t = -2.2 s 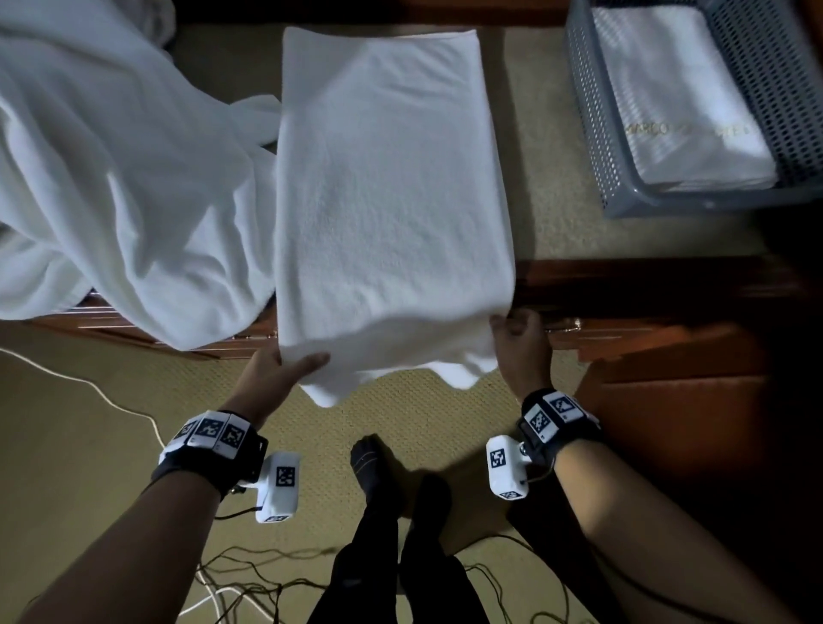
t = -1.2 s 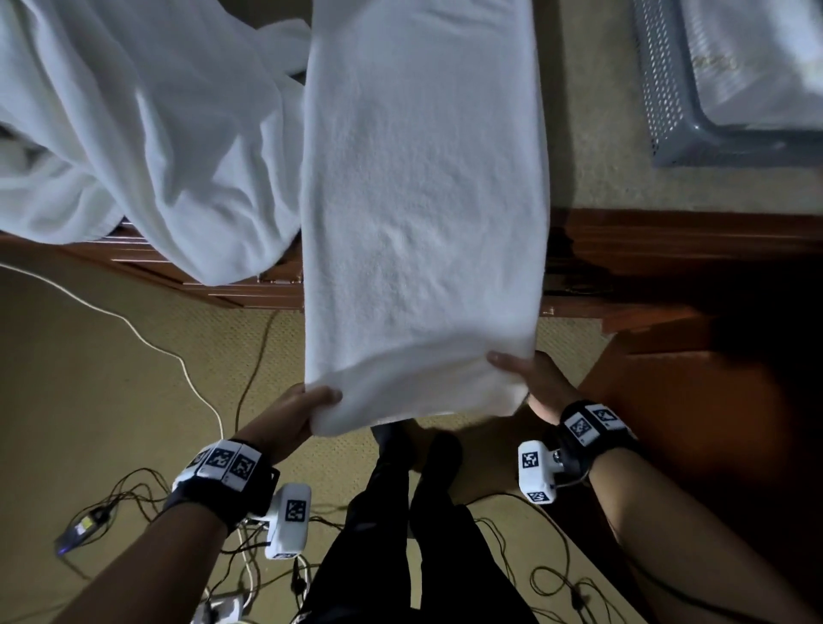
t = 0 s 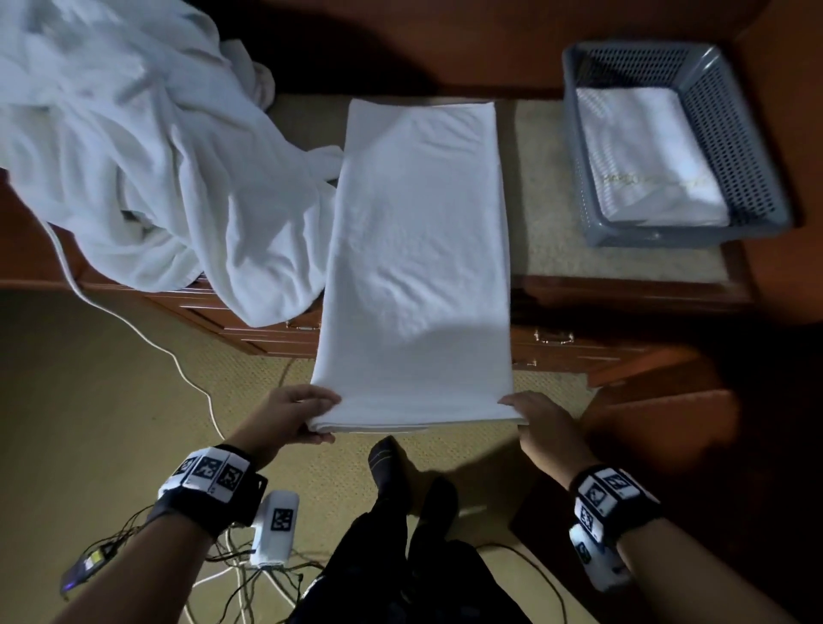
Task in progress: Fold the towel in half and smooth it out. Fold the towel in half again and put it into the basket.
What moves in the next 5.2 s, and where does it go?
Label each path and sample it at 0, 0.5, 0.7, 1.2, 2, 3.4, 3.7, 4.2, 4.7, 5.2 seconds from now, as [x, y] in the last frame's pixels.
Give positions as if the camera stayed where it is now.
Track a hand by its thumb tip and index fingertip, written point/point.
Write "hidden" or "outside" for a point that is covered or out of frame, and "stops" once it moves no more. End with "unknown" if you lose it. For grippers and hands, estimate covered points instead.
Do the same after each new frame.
white towel with gold hotel lettering: [418, 268] [433, 242] [435, 240] [442, 178] [476, 147] [421, 209] [422, 196] [417, 203] [418, 222] [427, 208]
left hand: [327, 407]/[338, 405] [392, 349]/[405, 351] [371, 320]/[396, 320] [294, 184]/[303, 179] outside [412, 140]/[415, 111] [421, 147]/[427, 138] [349, 122]/[345, 124] [351, 143]/[333, 148] [369, 92]/[363, 101]
right hand: [529, 428]/[501, 404] [393, 410]/[421, 336] [439, 361]/[442, 333] [571, 229]/[573, 223] outside [476, 130]/[494, 141] [473, 105]/[481, 115] [478, 130]/[484, 131] [466, 138]/[482, 137] [490, 100]/[505, 101]

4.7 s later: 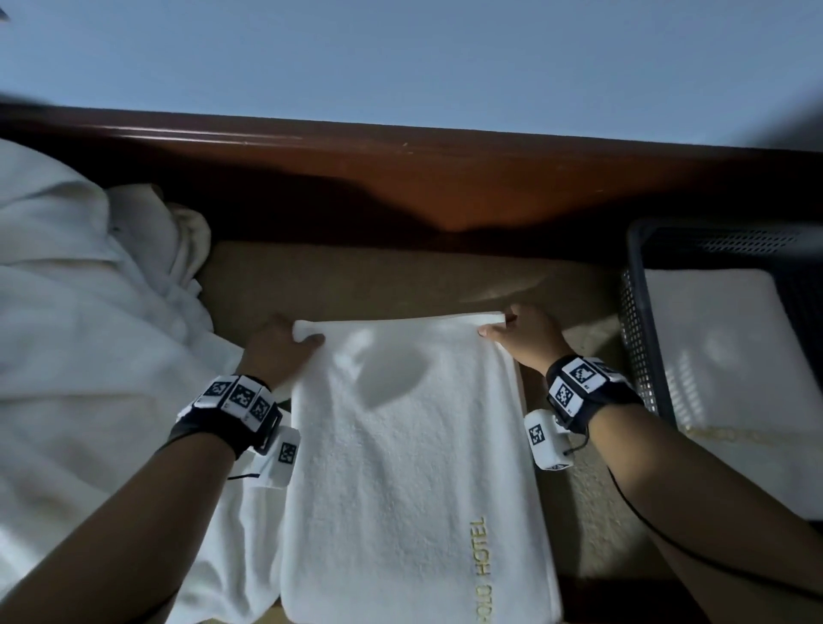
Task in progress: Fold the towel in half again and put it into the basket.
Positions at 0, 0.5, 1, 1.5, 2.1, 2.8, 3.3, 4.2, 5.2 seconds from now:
white towel with gold hotel lettering: [414, 470] [425, 427] [426, 436] [424, 459] [521, 179] [434, 487] [431, 486] [425, 461] [426, 460]
left hand: [317, 333]/[293, 330] [344, 254]/[336, 259] [328, 406]/[310, 385] [301, 382]/[303, 400] unknown
right hand: [481, 329]/[504, 331] [515, 269]/[534, 265] [512, 415]/[519, 423] [544, 404]/[544, 405] unknown

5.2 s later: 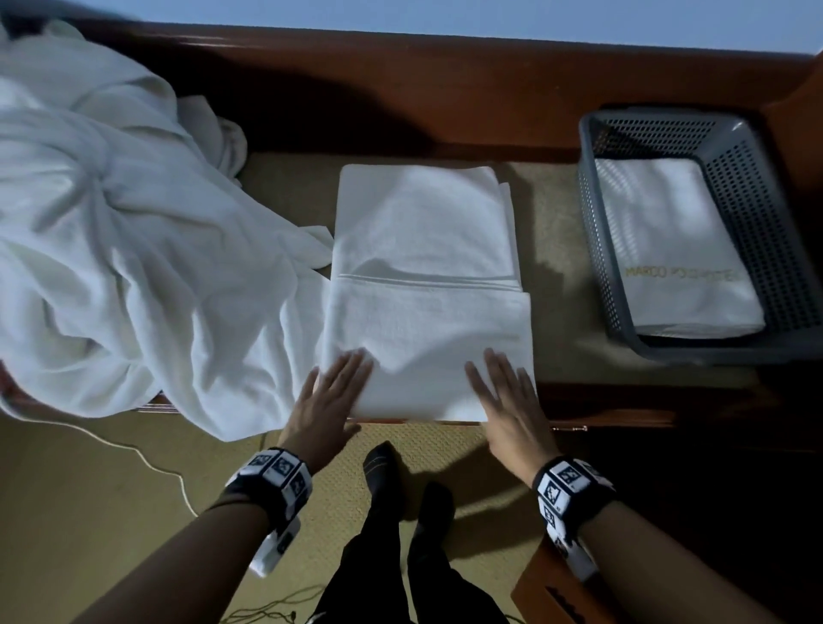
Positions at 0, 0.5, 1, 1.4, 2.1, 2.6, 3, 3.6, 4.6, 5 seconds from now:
white towel with gold hotel lettering: [428, 293] [430, 343] [432, 281] [424, 265] [425, 260] [432, 267] [554, 176] [736, 212] [685, 230] [695, 226]
left hand: [358, 432]/[366, 362] [328, 454]/[356, 424] [321, 248]/[317, 265] [345, 206]/[338, 225] [352, 259]/[333, 274] [354, 244]/[352, 256] [464, 108]/[452, 129] [719, 110]/[741, 108] [645, 204]/[647, 167] [648, 202]/[650, 166]
right hand: [496, 429]/[476, 362] [543, 450]/[508, 417] [549, 258]/[550, 258] [507, 204]/[509, 226] [489, 256]/[515, 277] [500, 270]/[502, 279] [658, 218]/[662, 220] [735, 275]/[742, 288] [739, 296]/[765, 301] [753, 297]/[783, 299]

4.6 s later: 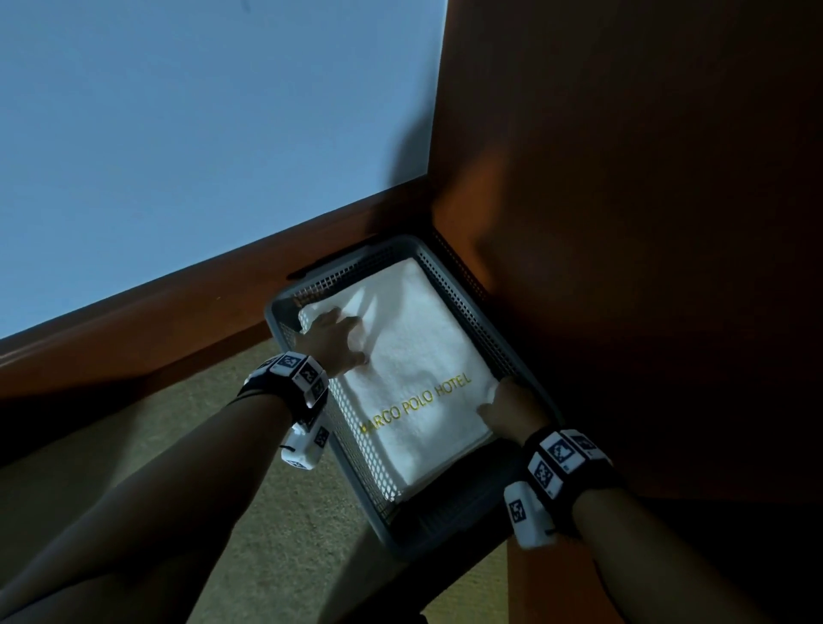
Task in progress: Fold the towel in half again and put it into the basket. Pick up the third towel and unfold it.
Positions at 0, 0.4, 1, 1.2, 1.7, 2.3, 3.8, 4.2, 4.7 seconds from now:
left hand: [366, 357]/[355, 315] [364, 359]/[355, 316] [346, 370]/[342, 340] [288, 393]/[292, 372] outside unknown
right hand: [479, 409]/[505, 390] [487, 407]/[512, 391] [444, 434]/[441, 420] [425, 427]/[420, 411] [147, 538]/[148, 515] outside unknown

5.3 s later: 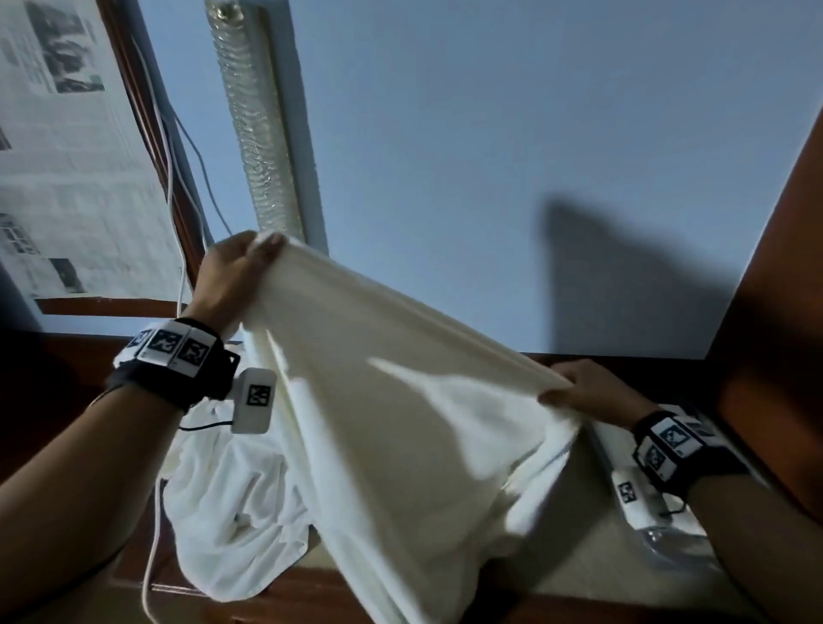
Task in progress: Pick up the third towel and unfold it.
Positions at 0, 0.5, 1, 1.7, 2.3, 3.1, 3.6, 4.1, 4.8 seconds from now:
white towel with gold hotel lettering: [405, 431] [431, 435] [415, 413] [428, 461] [491, 431] [470, 444] [458, 435] [451, 461] [454, 472]
left hand: [282, 233]/[280, 264] [445, 277]/[433, 284] [309, 264]/[299, 276] [395, 298]/[388, 266] [416, 370]/[412, 368] [306, 287]/[312, 296] [288, 260]/[299, 277] [279, 264]/[291, 270] [469, 335]/[456, 319]
right hand: [537, 400]/[552, 401] [452, 262]/[482, 258] [604, 330]/[619, 338] [529, 261]/[545, 256] [568, 206]/[614, 234] [608, 278]/[635, 299] [585, 278]/[616, 298] [528, 286]/[543, 293] [449, 298]/[465, 275]

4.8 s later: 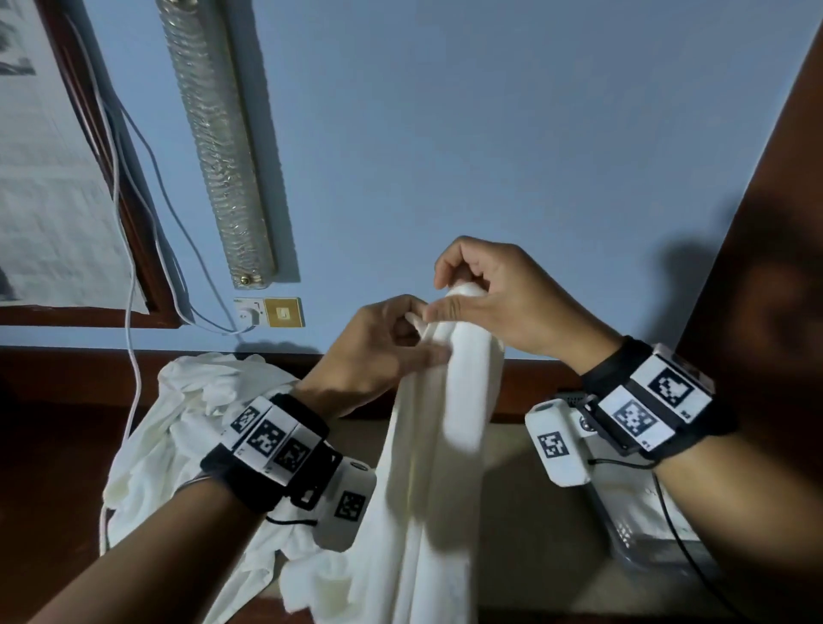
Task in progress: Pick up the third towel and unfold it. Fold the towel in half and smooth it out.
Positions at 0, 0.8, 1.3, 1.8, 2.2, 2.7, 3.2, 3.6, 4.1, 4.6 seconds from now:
white towel with gold hotel lettering: [431, 495] [418, 563] [424, 519] [426, 513] [430, 496] [423, 493] [409, 408] [436, 373] [419, 353] [427, 358]
left hand: [446, 354]/[432, 337] [332, 359]/[346, 348] [420, 371]/[425, 371] [421, 382]/[396, 367] [400, 402]/[396, 396] [208, 445]/[199, 448] [171, 267]/[186, 258] [179, 232]/[196, 250] [181, 194]/[169, 190] [154, 180]/[159, 188]
right hand: [424, 316]/[442, 291] [465, 386]/[454, 400] [422, 384]/[428, 376] [432, 381]/[432, 359] [468, 321]/[475, 313] [609, 324]/[617, 323] [637, 280]/[645, 284] [669, 201]/[667, 207] [670, 198]/[672, 206] [695, 172]/[700, 175]

